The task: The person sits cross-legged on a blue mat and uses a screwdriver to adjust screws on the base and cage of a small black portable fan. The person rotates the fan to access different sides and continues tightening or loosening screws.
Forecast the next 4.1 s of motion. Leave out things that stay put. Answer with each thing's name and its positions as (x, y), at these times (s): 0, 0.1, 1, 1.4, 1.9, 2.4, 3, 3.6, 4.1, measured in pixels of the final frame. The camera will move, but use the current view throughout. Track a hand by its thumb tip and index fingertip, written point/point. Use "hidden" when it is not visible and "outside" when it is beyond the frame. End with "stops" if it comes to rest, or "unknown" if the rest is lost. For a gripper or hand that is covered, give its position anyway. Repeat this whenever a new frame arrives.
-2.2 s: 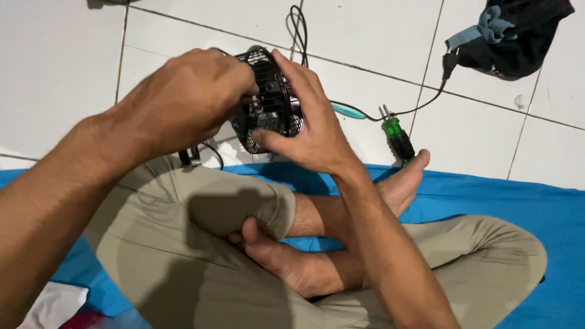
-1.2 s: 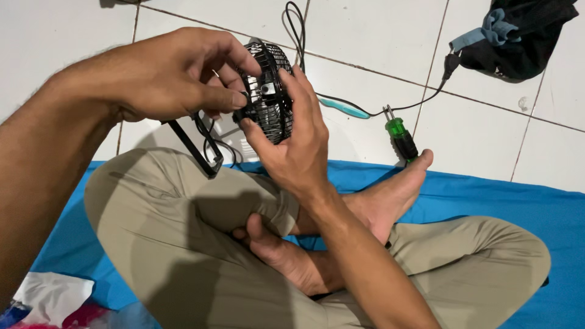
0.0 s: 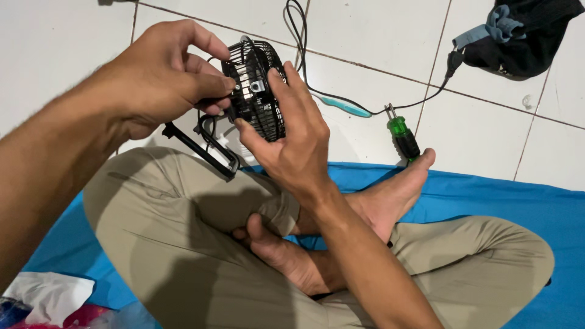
small black portable fan: (254, 93) (253, 93) (245, 88) (237, 86) (232, 85) (229, 81) (227, 82) (240, 90) (285, 96)
left hand: (229, 84)/(226, 58) (225, 83)/(218, 61) (209, 89)/(216, 66) (202, 90)/(210, 62) (201, 85)/(201, 48) (210, 93)/(211, 52) (205, 77)/(202, 58) (213, 85)/(210, 68) (255, 85)/(253, 70)
right hand: (241, 123)/(273, 72) (240, 122)/(271, 69) (229, 120)/(251, 63) (224, 117)/(241, 59) (219, 115)/(236, 55) (220, 109)/(234, 48) (215, 117)/(238, 43) (233, 140)/(270, 59) (298, 128)/(308, 52)

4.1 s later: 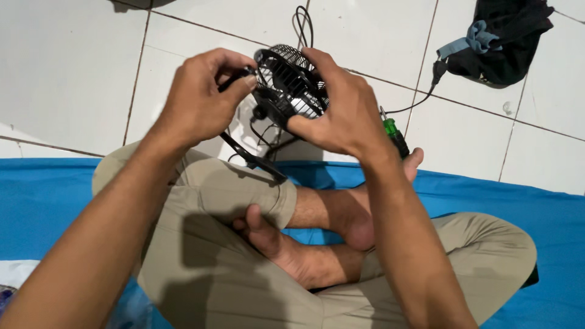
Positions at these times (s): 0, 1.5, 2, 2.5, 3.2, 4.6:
small black portable fan: (285, 90) (274, 80) (275, 81) stops
green and black screwdriver: (394, 135) (343, 143) (337, 138) (337, 141) (335, 138) (335, 137)
left hand: (257, 79)/(255, 66) (229, 68)/(228, 61) (230, 69)/(229, 64) (232, 71)/(231, 65) stops
right hand: (296, 119)/(306, 49) (337, 149)/(335, 140) (331, 142)/(330, 142) (329, 149)/(331, 129) (336, 140)/(331, 135) (337, 139)/(331, 130)

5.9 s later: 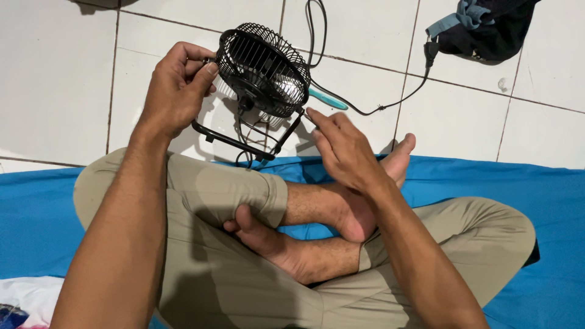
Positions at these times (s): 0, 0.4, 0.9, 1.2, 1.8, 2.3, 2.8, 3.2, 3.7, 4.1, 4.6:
small black portable fan: (262, 77) (263, 78) (265, 80) (266, 80) (272, 84) (283, 102) (276, 100) (280, 105) (278, 107) (277, 109) (282, 111)
left hand: (215, 66)/(215, 62) (218, 68)/(215, 63) (219, 69)/(218, 63) (220, 69)/(218, 63) (226, 73)/(225, 66) (243, 87)/(240, 74) (247, 93)/(246, 80) (258, 96)/(254, 79) (260, 100)/(254, 75) (259, 108)/(256, 79) (268, 109)/(259, 86)
right hand: (316, 134)/(309, 108) (313, 137)/(309, 111) (312, 136)/(308, 111) (311, 138)/(310, 113) (320, 134)/(314, 116) (339, 112)/(339, 94) (270, 118)/(265, 59) (274, 128)/(278, 69) (273, 133)/(279, 77) (272, 135)/(280, 81) (279, 136)/(281, 81)

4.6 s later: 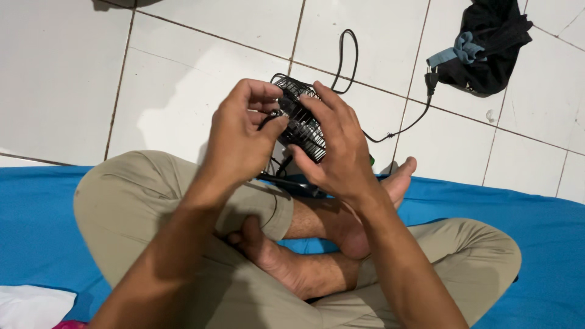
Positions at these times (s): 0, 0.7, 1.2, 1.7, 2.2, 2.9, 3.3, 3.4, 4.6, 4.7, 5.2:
small black portable fan: (299, 123) (294, 116) (296, 111) (283, 123) (281, 115) (277, 114) (276, 114) (277, 115) (275, 112) (275, 111) (290, 111)
left hand: (284, 120)/(277, 95) (290, 133)/(281, 92) (287, 126)/(281, 106) (305, 147)/(298, 142) (297, 136)/(292, 132) (293, 137)/(285, 131) (287, 141)/(280, 134) (285, 140)/(280, 134) (276, 132)/(272, 129) (276, 132)/(270, 127) (275, 131)/(270, 112)
right hand: (294, 148)/(305, 95) (297, 123)/(295, 113) (304, 121)/(309, 119) (320, 143)/(319, 135) (312, 139)/(312, 127) (303, 145)/(306, 132) (299, 146)/(301, 135) (296, 144)/(299, 136) (292, 136)/(294, 126) (292, 136)/(293, 126) (316, 133)/(313, 125)

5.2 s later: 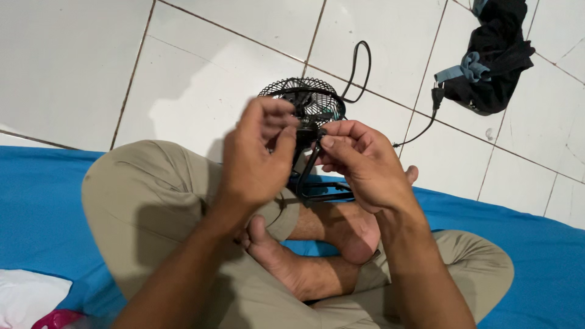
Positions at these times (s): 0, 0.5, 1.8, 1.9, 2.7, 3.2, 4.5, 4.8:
small black portable fan: (303, 114) (320, 116) (333, 132) (332, 133) (334, 132) (334, 129) (329, 128) (327, 128)
left hand: (290, 133)/(284, 113) (316, 152)/(314, 79) (348, 139)/(363, 111) (348, 139)/(364, 113) (343, 134)/(371, 114) (350, 133)/(370, 115) (341, 131)/(364, 105) (334, 129)/(362, 110)
right hand: (329, 138)/(324, 130) (354, 143)/(345, 137) (381, 157)/(374, 149) (382, 157)/(374, 150) (387, 158)/(382, 149) (390, 150)/(385, 143) (388, 139)/(388, 141) (382, 140)/(387, 146)

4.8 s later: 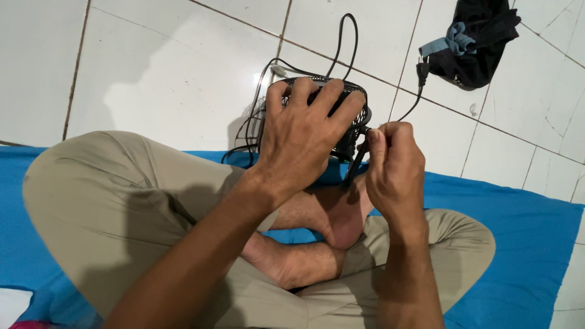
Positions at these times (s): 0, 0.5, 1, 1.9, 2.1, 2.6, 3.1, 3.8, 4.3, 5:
small black portable fan: (315, 117) (317, 119) (315, 102) (310, 103) (310, 105) (310, 105) (312, 106) stops
left hand: (323, 117)/(354, 97) (331, 143)/(347, 99) (314, 128)/(336, 78) (316, 121)/(337, 84) (314, 124)/(337, 87) (315, 125)/(308, 64) (315, 126)/(310, 66) stops
right hand: (374, 129)/(379, 136) (369, 117)/(370, 142) (359, 69)/(362, 91) (349, 74)/(362, 82) (347, 72)/(359, 83) (353, 70)/(359, 95) (351, 81)/(364, 102) (354, 89)/(357, 93) (359, 95)/(362, 82) (360, 93)/(363, 87)

